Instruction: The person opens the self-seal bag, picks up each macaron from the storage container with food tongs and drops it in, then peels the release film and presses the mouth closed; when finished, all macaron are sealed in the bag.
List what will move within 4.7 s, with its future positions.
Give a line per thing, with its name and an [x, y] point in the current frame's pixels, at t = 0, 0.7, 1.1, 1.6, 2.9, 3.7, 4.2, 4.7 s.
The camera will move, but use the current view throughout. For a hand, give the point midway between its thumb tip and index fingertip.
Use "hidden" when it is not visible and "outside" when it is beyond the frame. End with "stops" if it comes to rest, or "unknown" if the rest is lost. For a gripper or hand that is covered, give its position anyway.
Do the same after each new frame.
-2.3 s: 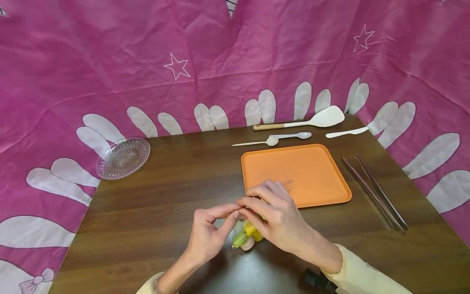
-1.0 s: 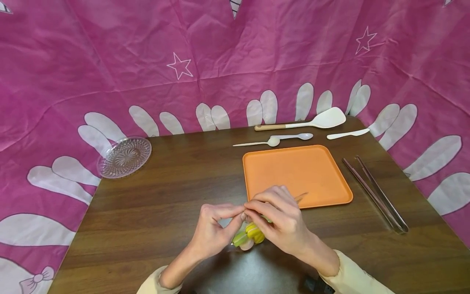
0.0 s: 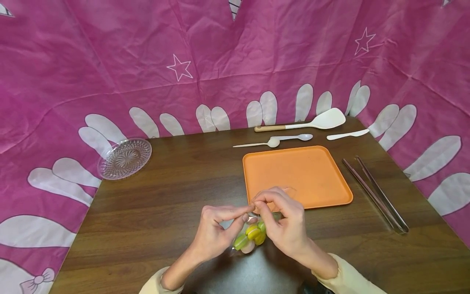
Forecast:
thin clear release film strip: hidden [271, 196] [289, 189] [299, 187] [356, 195] [368, 195] [370, 190] [370, 188]
left hand: [247, 213] [238, 207] [235, 205] [234, 205] [229, 203] stops
right hand: [254, 203] [285, 179] [302, 172] [320, 167] [372, 170] [383, 173] [391, 173] [383, 164]

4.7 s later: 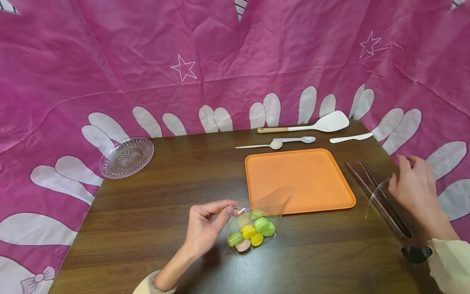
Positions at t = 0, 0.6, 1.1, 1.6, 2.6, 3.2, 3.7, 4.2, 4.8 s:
left hand: [233, 207] [231, 209] [222, 208] [224, 211] [223, 208] [221, 211] stops
right hand: [387, 168] [282, 199] [282, 205] [280, 204] [282, 202] [286, 207] [285, 208] [288, 207] [285, 210]

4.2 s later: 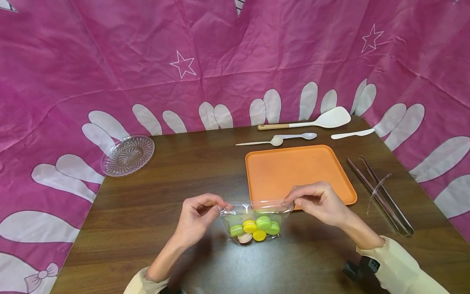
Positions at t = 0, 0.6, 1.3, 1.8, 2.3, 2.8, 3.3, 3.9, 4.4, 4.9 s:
left hand: [221, 207] [220, 209] [220, 207] [225, 209] [231, 210] [240, 211] [246, 215] [257, 217] [256, 218] [246, 216]
right hand: [288, 204] [285, 207] [285, 208] [285, 205] [280, 202] [283, 202] [267, 213] stops

